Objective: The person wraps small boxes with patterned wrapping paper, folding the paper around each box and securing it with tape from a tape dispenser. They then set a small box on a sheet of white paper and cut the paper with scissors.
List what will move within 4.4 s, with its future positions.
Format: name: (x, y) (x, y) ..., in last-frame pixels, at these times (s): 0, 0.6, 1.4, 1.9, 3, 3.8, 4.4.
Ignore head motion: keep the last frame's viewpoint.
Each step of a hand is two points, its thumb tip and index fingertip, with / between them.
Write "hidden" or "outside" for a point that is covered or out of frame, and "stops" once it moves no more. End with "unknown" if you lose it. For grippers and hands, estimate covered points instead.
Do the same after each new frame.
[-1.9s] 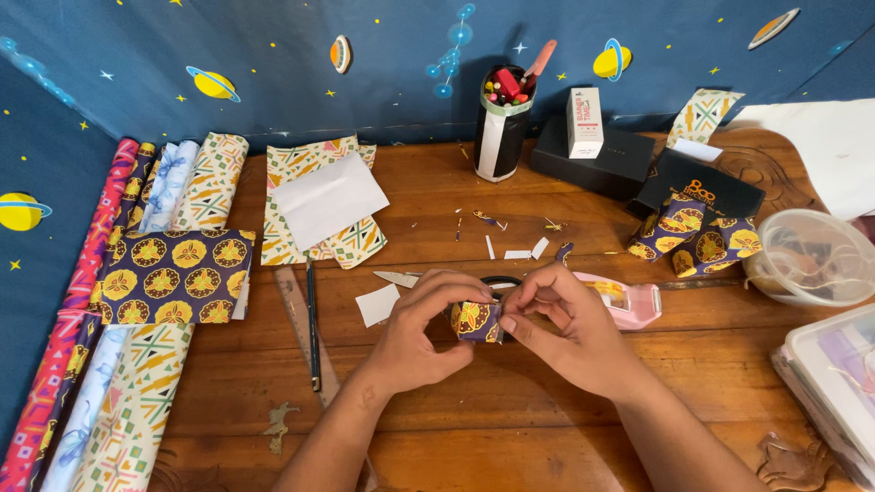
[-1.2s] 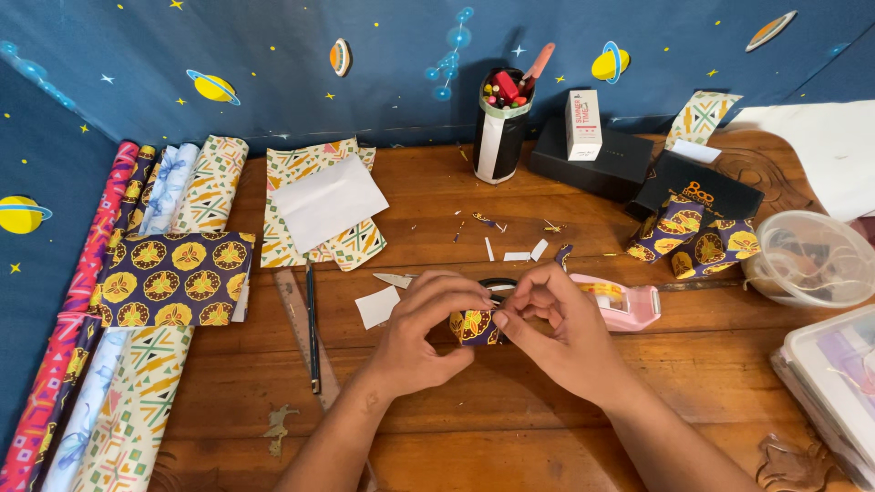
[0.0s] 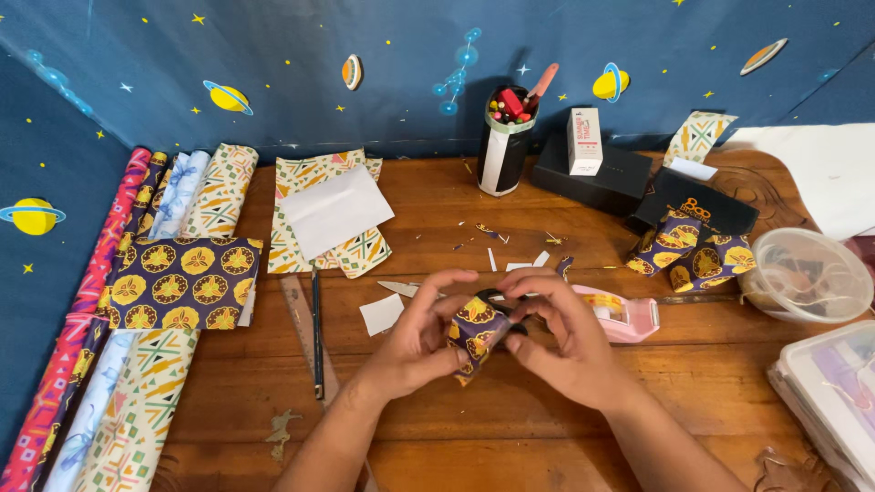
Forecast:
small box wrapped in purple and gold paper: (476, 335) (498, 330) (494, 335) (496, 337) (497, 343) (497, 365) (499, 366)
left hand: (468, 358)/(475, 274) (489, 356)/(488, 316) (490, 356)/(489, 332) (490, 359)/(492, 341) stops
right hand: (514, 343)/(515, 297) (503, 357)/(513, 309) (504, 367)/(504, 345) (508, 365)/(504, 348) (508, 364)/(504, 350) (513, 357)/(508, 339) (512, 357)/(510, 340)

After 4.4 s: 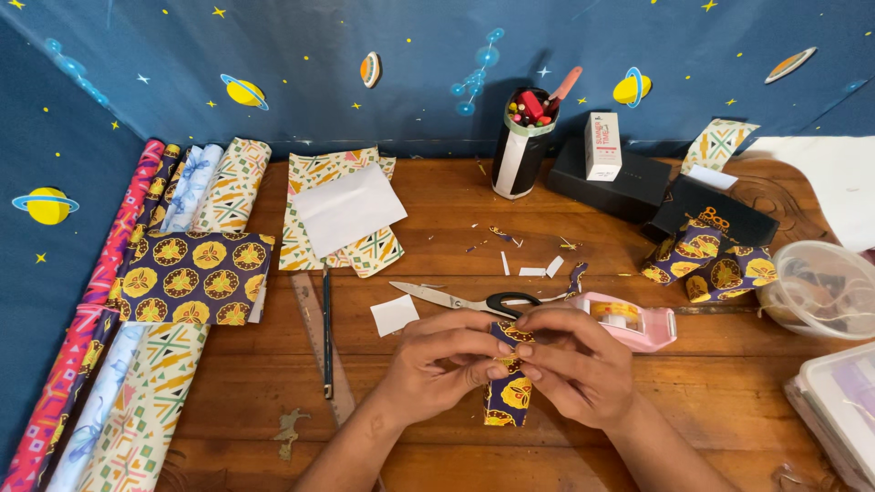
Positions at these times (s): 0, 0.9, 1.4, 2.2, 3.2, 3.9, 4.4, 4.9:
small box wrapped in purple and gold paper: (510, 373) (511, 369) (513, 354) (504, 336) (504, 332) (503, 332) (505, 345) (507, 335)
left hand: (500, 369)/(504, 348) (504, 363)/(504, 336) (489, 349)/(502, 324) (482, 332)/(478, 322) (482, 332)/(476, 322) (476, 333)/(469, 323) (507, 336)/(506, 304) (498, 341)/(502, 323)
right hand: (522, 364)/(522, 348) (516, 366)/(519, 352) (524, 347)/(540, 342) (507, 339)/(535, 338) (504, 337)/(529, 331) (503, 339)/(529, 333) (518, 342)/(544, 317) (525, 343)/(541, 310)

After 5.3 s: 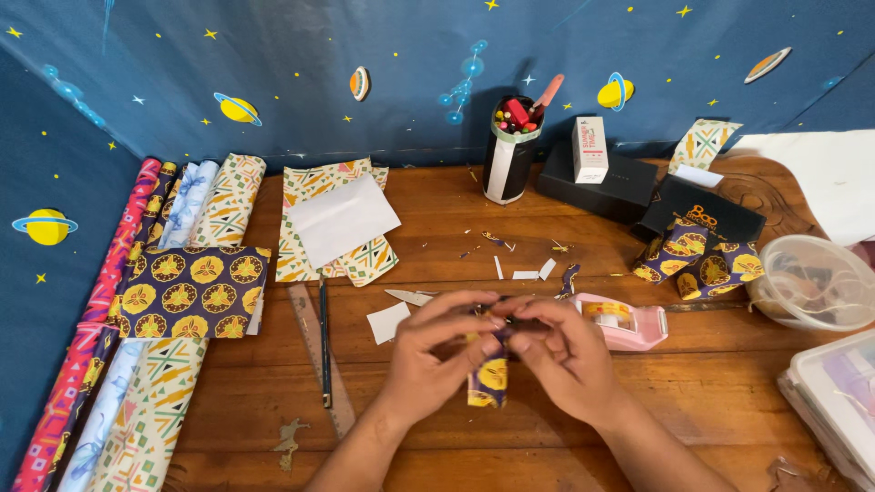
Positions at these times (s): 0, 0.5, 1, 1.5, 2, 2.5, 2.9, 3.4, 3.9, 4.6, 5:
small box wrapped in purple and gold paper: (488, 359) (450, 349) (453, 335) (448, 319) (451, 329) (450, 326) (441, 307) (418, 286) (422, 286) (444, 331) (438, 344)
black-handled scissors: (446, 305) (476, 316) (481, 295) (486, 293) (460, 302) (467, 308) (468, 307) (467, 308) (498, 300) (486, 296) (468, 311)
left hand: (492, 344)/(497, 323) (440, 299)/(460, 295) (438, 308)/(440, 291) (433, 294)/(433, 280) (432, 297)/(430, 282) (435, 303)/(431, 284) (437, 305)/(423, 290) (433, 304)/(425, 291) (439, 305)/(429, 293) (419, 290)/(430, 273) (421, 292)/(444, 290)
right hand: (519, 339)/(519, 311) (514, 345)/(494, 313) (513, 333)/(507, 293) (486, 362)/(497, 298) (478, 384)/(486, 312) (482, 370)/(491, 315) (482, 382)/(492, 319) (485, 376)/(490, 314) (495, 366)/(505, 309) (501, 339)/(504, 304) (489, 347)/(487, 321)

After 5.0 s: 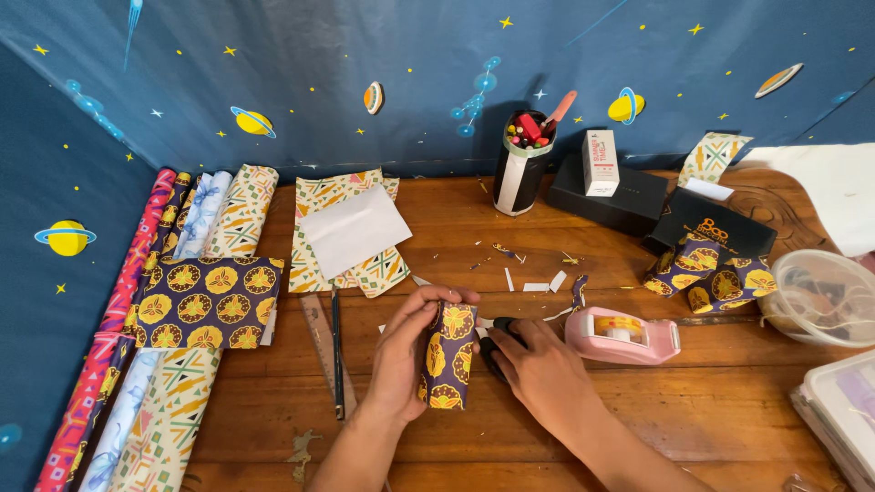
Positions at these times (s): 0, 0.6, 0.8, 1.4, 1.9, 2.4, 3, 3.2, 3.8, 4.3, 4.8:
small box wrapped in purple and gold paper: (448, 355) (455, 331) (470, 342) (473, 338) (495, 336) (500, 326) (507, 315) (504, 312) (488, 332) (479, 331) (474, 333)
left hand: (431, 304)/(454, 301) (416, 299)/(442, 275) (447, 301)/(470, 285) (432, 301)/(446, 287) (451, 311)/(453, 298) (444, 315)/(460, 297) (438, 302)/(441, 282) (448, 301)/(450, 277) (456, 304)/(470, 281) (476, 336)/(474, 299) (481, 346)/(472, 323)
right hand: (497, 357)/(495, 331) (488, 396)/(489, 334) (486, 388)/(484, 346) (497, 387)/(486, 343) (492, 370)/(503, 326) (509, 356)/(530, 317) (514, 341)/(538, 312) (511, 343)/(536, 311) (490, 386)/(504, 342) (495, 373)/(517, 310) (492, 365)/(507, 320)

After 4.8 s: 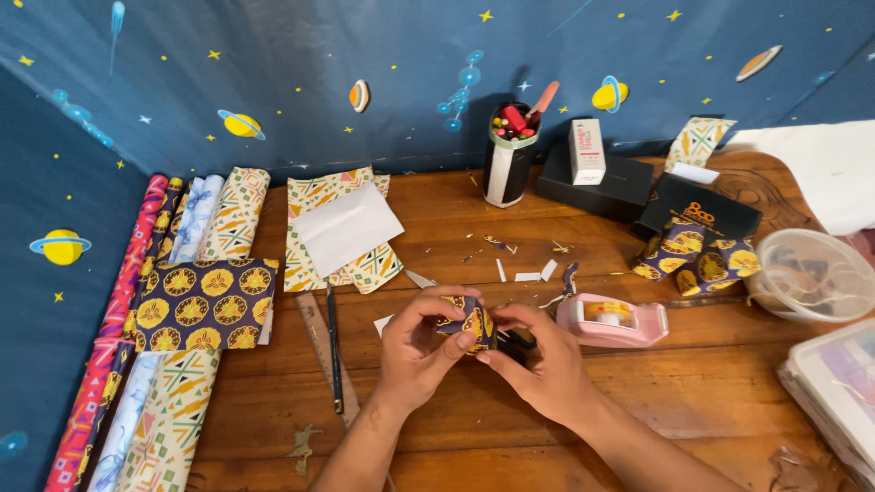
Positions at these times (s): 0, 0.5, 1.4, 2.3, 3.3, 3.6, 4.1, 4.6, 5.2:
small box wrapped in purple and gold paper: (466, 324) (496, 305) (627, 233) (636, 244) stops
black-handled scissors: (495, 332) (495, 332) (495, 332) (495, 332) (495, 332) (495, 332) (474, 313) (492, 305) (446, 271)
left hand: (473, 336)/(462, 314) (473, 316)/(473, 289) (595, 250)/(609, 221) (608, 270)/(626, 220) (600, 272)/(619, 210) (583, 270)/(597, 204) (488, 343)/(486, 324) (487, 356)/(492, 342) (524, 269)/(535, 254)
right hand: (485, 355)/(499, 310) (491, 350)/(516, 309) (657, 274)/(680, 232) (714, 299)/(719, 235) (707, 288)/(721, 219) (698, 290)/(725, 219) (601, 300)/(598, 277) (550, 316)/(549, 298) (591, 228)/(581, 194)

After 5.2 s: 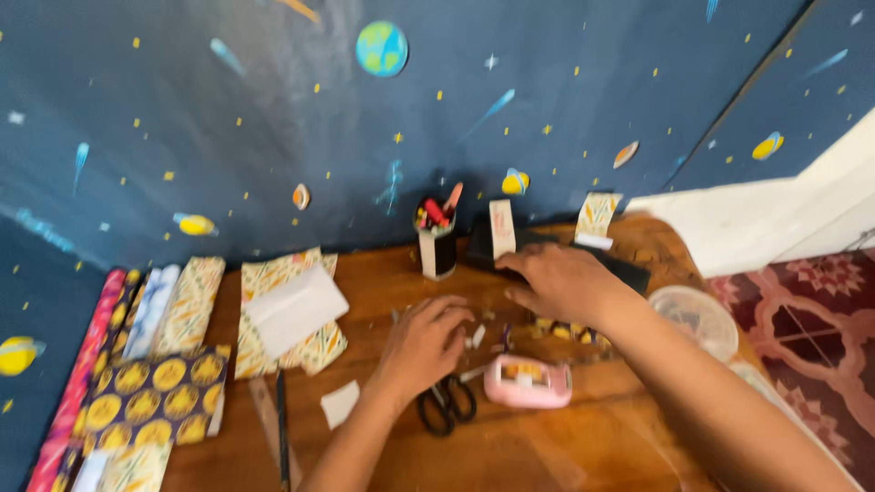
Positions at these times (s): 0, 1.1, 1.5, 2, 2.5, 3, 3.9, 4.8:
small white box with pink print: (502, 230) (490, 269) (427, 354) (385, 347) (380, 349) (372, 352) stops
purple and gold paper sheet with white back: (295, 310) (295, 310) (295, 310) (295, 310) (295, 310) (306, 304) (306, 315) (346, 300)
left hand: (458, 333)/(467, 319) (459, 288)/(465, 269) (394, 338)/(405, 323) (317, 365)/(321, 350) (305, 361)/(306, 342) (311, 365)/(308, 347) (305, 363)/(305, 345) (312, 361)/(310, 333)
right hand: (510, 295)/(501, 265) (526, 275)/(500, 221) (443, 369)/(423, 336) (405, 362)/(412, 319) (385, 346)/(383, 311) (363, 335)/(345, 306) (362, 314)/(351, 301) (408, 307)/(409, 293)

